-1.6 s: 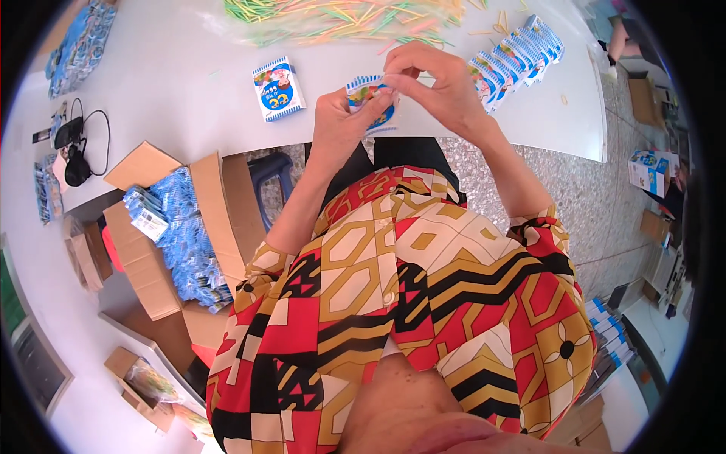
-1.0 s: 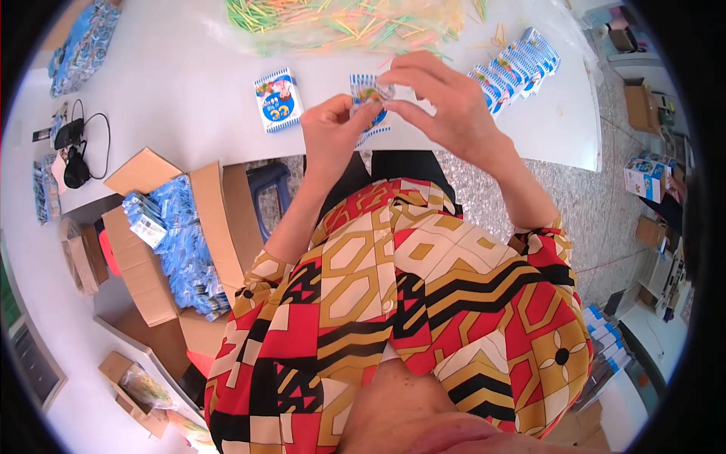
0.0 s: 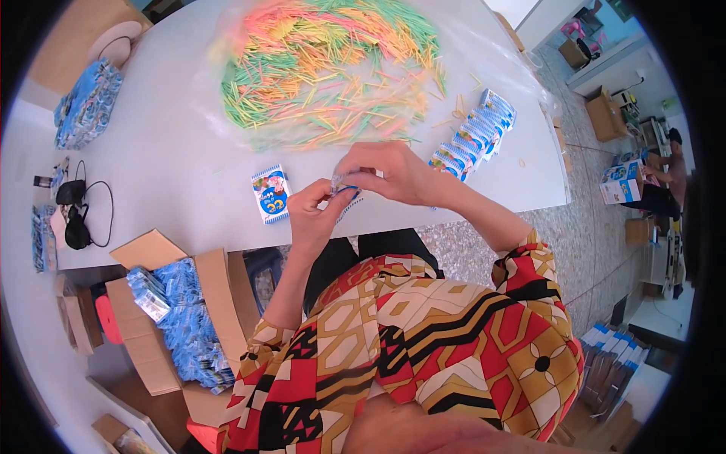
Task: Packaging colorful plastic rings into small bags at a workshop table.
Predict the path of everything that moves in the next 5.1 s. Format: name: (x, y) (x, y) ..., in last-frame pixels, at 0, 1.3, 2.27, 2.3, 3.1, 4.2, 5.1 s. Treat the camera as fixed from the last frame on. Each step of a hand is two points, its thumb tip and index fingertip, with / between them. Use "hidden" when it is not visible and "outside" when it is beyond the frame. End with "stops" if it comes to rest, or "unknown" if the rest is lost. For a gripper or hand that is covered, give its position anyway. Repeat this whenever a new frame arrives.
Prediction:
blue and white printed packet: (344, 188) (342, 177) (347, 175) (345, 176) (333, 167) (340, 169) (332, 171)
bunch of colorful plastic sticks: hidden hidden (399, 56) (394, 63) (364, 105) (364, 119) (363, 114)
left hand: (348, 193)/(346, 189) (344, 185)/(343, 183) (349, 187)/(349, 178) (348, 186)/(348, 178) (336, 180)/(330, 179) stops
right hand: (350, 178)/(346, 172) (413, 33)/(428, 31) (389, 59)/(397, 67) (387, 60)/(396, 68) (356, 116)/(357, 108) (350, 123)/(349, 115) (361, 121)/(363, 114)

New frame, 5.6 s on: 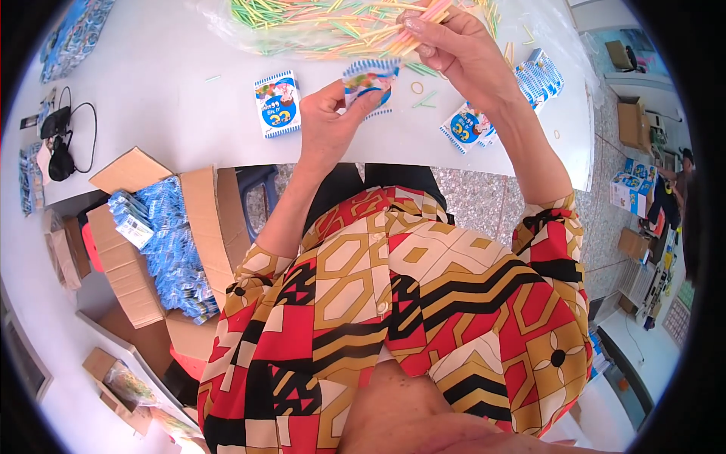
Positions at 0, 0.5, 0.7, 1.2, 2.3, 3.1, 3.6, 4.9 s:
blue and white printed packet: (370, 84) (354, 90) (357, 94) (362, 101) (378, 92) (373, 99) (372, 88) (354, 74)
bunch of colorful plastic sticks: (420, 26) (425, 55) (418, 58) (396, 64) (401, 55) (400, 66) (380, 58) hidden
left hand: (376, 95)/(370, 97) (359, 99)/(360, 101) (364, 105)/(355, 111) (372, 115)/(350, 124) (385, 114)/(364, 116) (384, 117)/(372, 114) (377, 100)/(370, 87) (360, 87)/(348, 87)
right hand: (419, 24)/(416, 26) (422, 50)/(411, 49) (416, 53)/(404, 49) (394, 60)/(385, 55) (390, 53)/(388, 55) (395, 62)/(397, 59) (379, 62)/(380, 57) (374, 55)/(364, 52)

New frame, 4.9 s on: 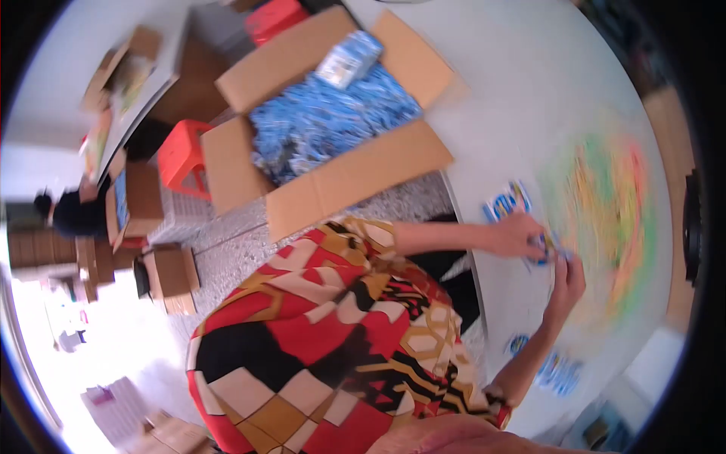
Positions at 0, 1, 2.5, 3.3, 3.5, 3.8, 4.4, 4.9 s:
blue and white printed packet: (544, 246) (526, 260) (519, 260) (525, 278) (526, 281) (526, 284) (525, 290) (512, 307)
single yellow plastic stick: hidden hidden (577, 277) (540, 292) (541, 296) (539, 298) hidden hidden
left hand: (540, 256)/(534, 245) (523, 261)/(515, 256) (508, 260)/(515, 254) (513, 265)/(523, 266) (512, 265)/(524, 268) (510, 265)/(527, 272) (511, 271)/(528, 277) (505, 300)/(513, 297)
right hand: (562, 255)/(560, 245) (526, 268)/(529, 260) (571, 284)/(580, 271) (538, 300)/(546, 293) (541, 306)/(550, 300) (539, 307)/(548, 303) (540, 310)/(548, 311) (511, 326)/(518, 319)

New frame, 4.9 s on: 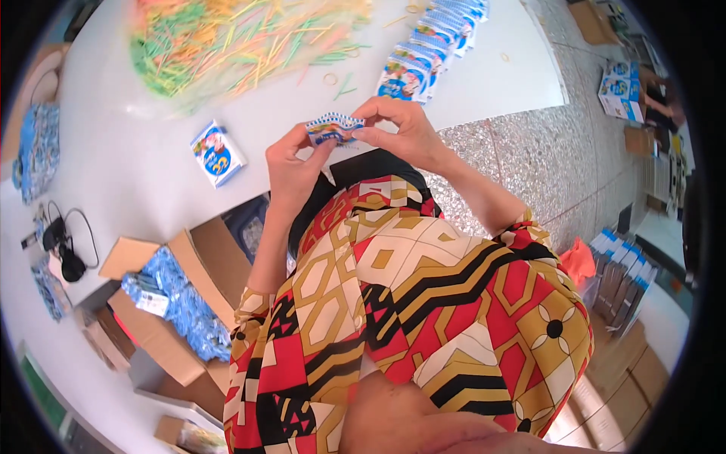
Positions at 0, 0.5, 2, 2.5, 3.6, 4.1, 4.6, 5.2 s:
blue and white printed packet: (335, 131) (382, 102) (374, 93) (372, 93) hidden hidden hidden hidden
batch of filled blue and white packets: (436, 41) (436, 41) (403, 46) (389, 58) (391, 70) (341, 85) (359, 73) (348, 69)
left hand: (327, 139)/(324, 127) (369, 111)/(356, 80) (366, 99)/(361, 75) (364, 97)/(355, 69) (400, 100)/(366, 46) (351, 98)/(309, 59) (336, 65)/(341, 54) (367, 89)/(332, 48)
right hand: (359, 135)/(351, 121) (394, 96)/(399, 94) (422, 13)/(414, 12) (392, 72)/(392, 39) (385, 111)/(403, 49) (351, 117)/(355, 55) (362, 110)/(368, 67) (360, 95)/(358, 45)

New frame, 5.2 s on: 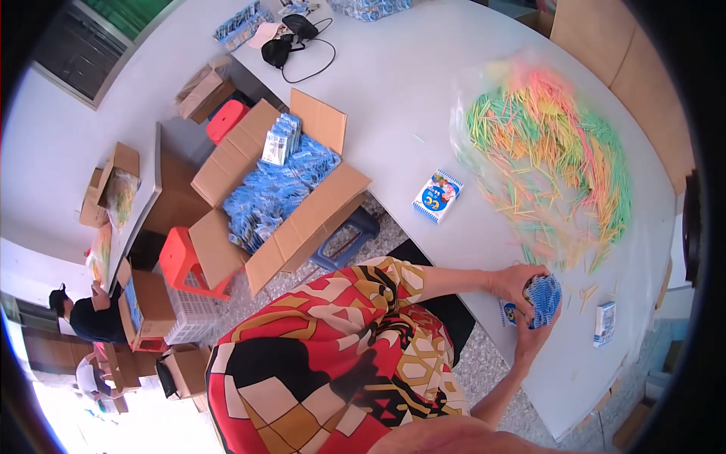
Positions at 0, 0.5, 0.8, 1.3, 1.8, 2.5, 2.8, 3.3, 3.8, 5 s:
batch of filled blue and white packets: (538, 301) (535, 303) (534, 292) (537, 303) (541, 300) (549, 302) (552, 300) (483, 194) (237, 161) (248, 152)
left hand: (526, 319)/(546, 280) (529, 318)/(540, 283) (530, 305)/(539, 278) (530, 307)/(539, 280) (538, 303)/(543, 279) (523, 319)/(551, 281) (527, 318)/(551, 280) (472, 222)/(485, 175) (271, 172)/(269, 147) (285, 172)/(251, 147)
right hand: (516, 313)/(550, 295) (514, 318)/(540, 327) (522, 316)/(527, 321) (518, 317)/(531, 321) (526, 320)/(533, 321) (544, 313)/(574, 315) (533, 310)/(551, 299) (483, 215)/(492, 198) (270, 165)/(285, 150) (274, 160)/(276, 151)

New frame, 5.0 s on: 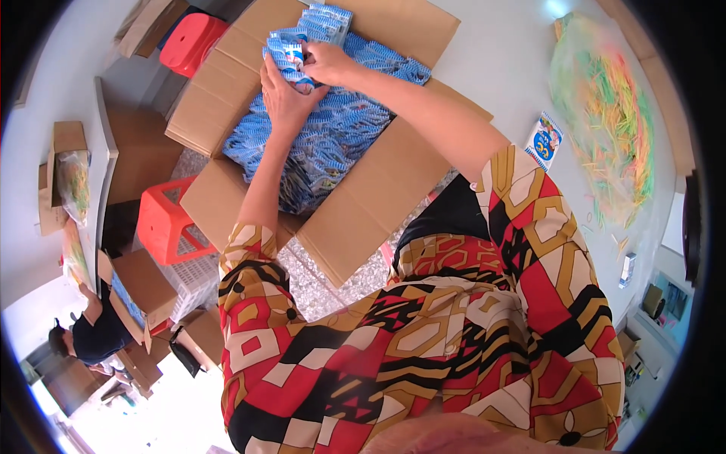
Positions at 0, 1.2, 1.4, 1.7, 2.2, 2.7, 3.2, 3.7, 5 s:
batch of filled blue and white packets: (290, 57) (287, 67) (288, 64) (294, 61) (300, 63) (439, 93) stops
blue and white printed packet: (544, 141) (544, 141) (544, 141) (544, 141) (544, 141) (544, 141) (544, 141) (533, 141) (569, 168)
left hand: (319, 88)/(263, 56) (304, 98)/(247, 72) (284, 97)/(247, 78) (284, 84)/(253, 69) (288, 89)/(253, 64) (366, 64)/(340, 27) (506, 136)/(495, 100) (508, 146)/(498, 111) (546, 159)/(542, 136)
right hand: (299, 72)/(298, 60) (350, 63)/(345, 41) (377, 75)/(366, 63) (436, 106)/(424, 95) (551, 168)/(542, 156) (558, 200)/(559, 184) (535, 146)/(546, 131) (524, 134)/(532, 119) (555, 150)/(551, 144)

